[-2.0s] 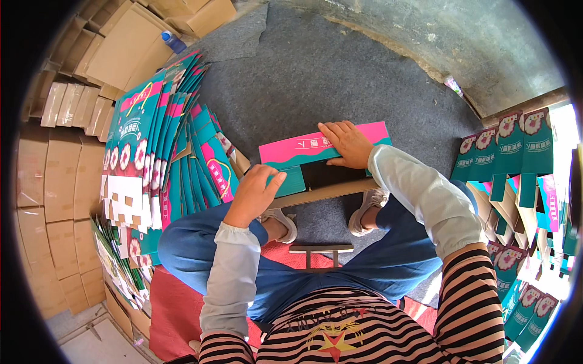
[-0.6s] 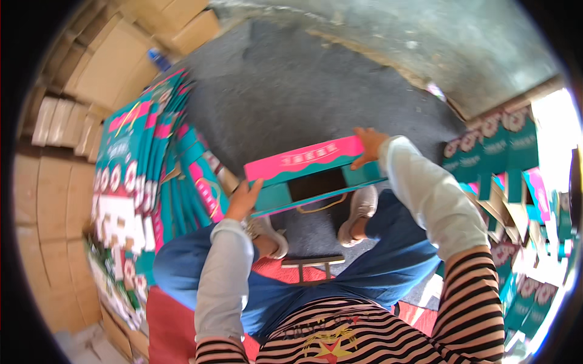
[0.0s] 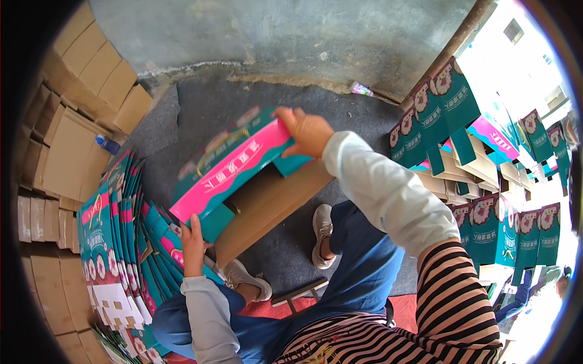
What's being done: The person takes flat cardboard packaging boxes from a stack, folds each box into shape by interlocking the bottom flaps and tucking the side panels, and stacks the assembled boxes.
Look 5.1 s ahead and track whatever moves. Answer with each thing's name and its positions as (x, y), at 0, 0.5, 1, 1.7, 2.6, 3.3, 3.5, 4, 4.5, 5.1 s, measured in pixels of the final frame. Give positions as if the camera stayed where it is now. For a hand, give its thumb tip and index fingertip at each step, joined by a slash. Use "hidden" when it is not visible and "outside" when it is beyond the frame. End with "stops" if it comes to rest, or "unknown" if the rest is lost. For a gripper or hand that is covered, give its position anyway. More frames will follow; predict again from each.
teal and pink cardboard box: (251, 177) (472, 76) (492, 98) (519, 117) (502, 110) hidden hidden hidden hidden (527, 127)
teal and pink cardboard box: (98, 250) (98, 250) (98, 250) (98, 250) (98, 250) (97, 268) (99, 260) (99, 273) (105, 298) (210, 222)
left hand: (195, 214)/(193, 214) (439, 91)/(418, 56) (487, 114)/(482, 85) (394, 155)/(397, 125) (252, 249)/(236, 229) (132, 297)/(121, 297) (126, 277)/(116, 275) (130, 266)/(128, 267) (217, 307)/(202, 296) (114, 231)/(99, 208)
right hand: (287, 154)/(280, 112) (513, 126)/(537, 113) (530, 141)/(539, 128) (518, 118)/(524, 101) (507, 91)/(505, 76) (302, 225)/(280, 224) (311, 213)/(297, 210) (237, 227)/(210, 226) (190, 257)/(169, 238) (285, 159)/(279, 153)

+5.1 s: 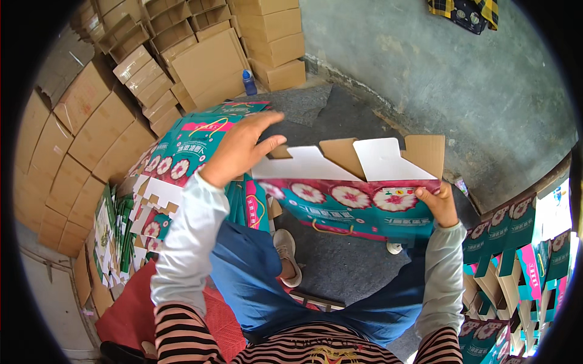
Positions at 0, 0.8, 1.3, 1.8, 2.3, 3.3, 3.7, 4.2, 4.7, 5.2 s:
teal and pink cardboard box: (351, 189) (363, 200) (347, 211) (356, 213) (361, 209) (359, 216) (354, 215) (353, 216) (355, 219) (354, 224)
left hand: (280, 137)/(281, 114) (319, 165)/(315, 161) (351, 176)/(358, 153) (339, 219)/(335, 192) (335, 244)/(338, 215) (337, 260)/(351, 250) (330, 285)/(353, 267) (346, 293)/(357, 266) (360, 259)/(353, 233) (328, 244)/(310, 223)
right hand: (416, 189)/(413, 183) (485, 172)/(447, 176) (374, 223)/(372, 221) (374, 218)/(371, 222) (379, 198)/(387, 179) (363, 179)/(364, 159) (363, 161)/(369, 145) (362, 167)/(373, 146) (365, 173)/(371, 164) (362, 183)/(375, 161)

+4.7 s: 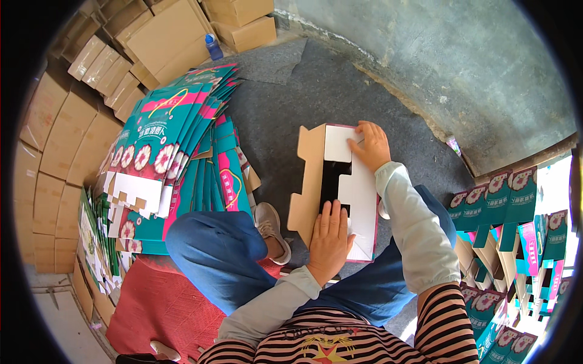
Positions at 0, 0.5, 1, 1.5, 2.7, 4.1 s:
teal and pink cardboard box: (344, 191) (342, 193) (343, 194) (342, 197) (337, 180) (331, 176)
left hand: (353, 235)/(344, 208) (315, 224)/(292, 204) (345, 237)/(344, 208) (365, 247)/(354, 216) (325, 205)/(324, 176) (269, 157)/(275, 163)
right hand: (351, 135)/(359, 124) (349, 145)/(362, 119) (355, 147)/(373, 120) (342, 168)/(350, 144) (349, 209)/(353, 186) (384, 171)/(380, 178)

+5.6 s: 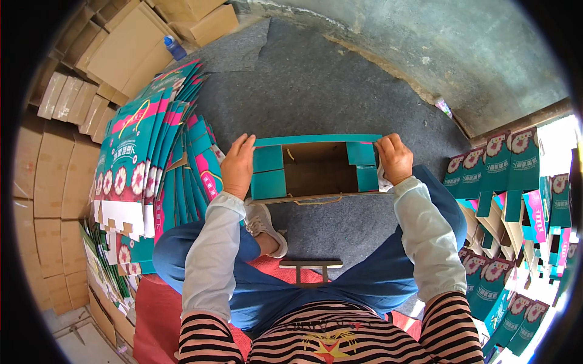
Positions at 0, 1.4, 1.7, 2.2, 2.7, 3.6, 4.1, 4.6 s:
teal and pink cardboard box: (315, 169) (316, 171) (315, 176) (312, 181) (307, 185) (315, 182) stops
left hand: (256, 146)/(254, 135) (274, 166)/(263, 133) (268, 170)/(272, 137) (260, 182)/(255, 144) (257, 193)/(254, 158) (264, 189)/(258, 161) stops
right hand: (377, 142)/(383, 142) (354, 158)/(352, 121) (352, 169)/(344, 136) (348, 173)/(341, 139) (343, 173)/(334, 142) (374, 166)/(357, 142) (372, 166)/(358, 142) (368, 167)/(354, 141)

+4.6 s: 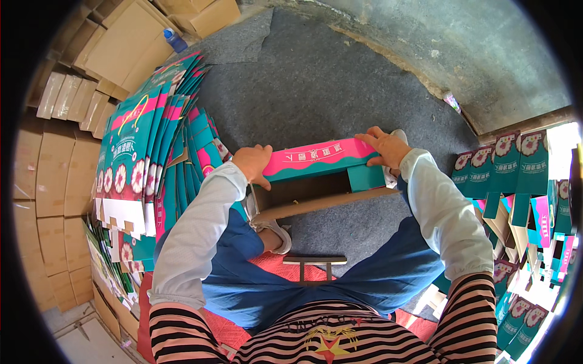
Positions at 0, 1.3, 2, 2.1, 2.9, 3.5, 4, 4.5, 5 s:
teal and pink cardboard box: (319, 176) (318, 178) (322, 176) (337, 167) (556, 190) (559, 202) hidden hidden hidden
left hand: (267, 184)/(262, 153) (272, 179)/(257, 170) (264, 177)/(256, 172) (260, 167)/(251, 160) (544, 184)/(552, 147) (545, 194)/(556, 173) (365, 188)/(372, 153) (155, 205)/(136, 198) (149, 200)/(145, 196)
right hand: (373, 162)/(360, 135) (360, 149)/(371, 137) (362, 160)/(370, 134) (367, 149)/(377, 118) (552, 246)/(561, 247) (555, 259)/(557, 264) unknown

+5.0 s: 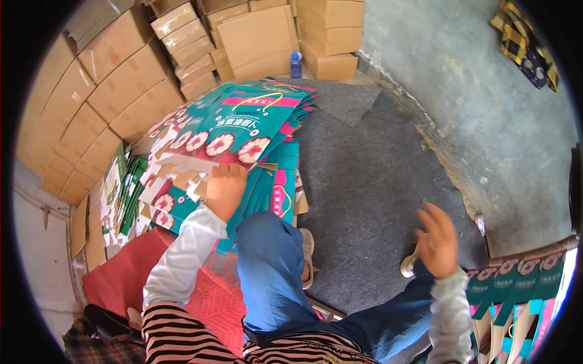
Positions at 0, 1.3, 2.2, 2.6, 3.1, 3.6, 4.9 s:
teal and pink cardboard box: (232, 129) (372, 213) (382, 242) (371, 230) (390, 229) (398, 231) (401, 223)
left hand: (236, 178)/(235, 173) (377, 219)/(365, 195) (382, 202)/(389, 189) (357, 227)/(332, 190) (361, 218)/(365, 195) (383, 223)/(395, 195) (388, 223)/(401, 196)
right hand: (421, 232)/(423, 210) (366, 276)/(377, 266) (419, 221)/(420, 216) (411, 214)/(414, 216) (434, 210)/(427, 212) (434, 203)/(434, 200) (424, 213)/(429, 210)

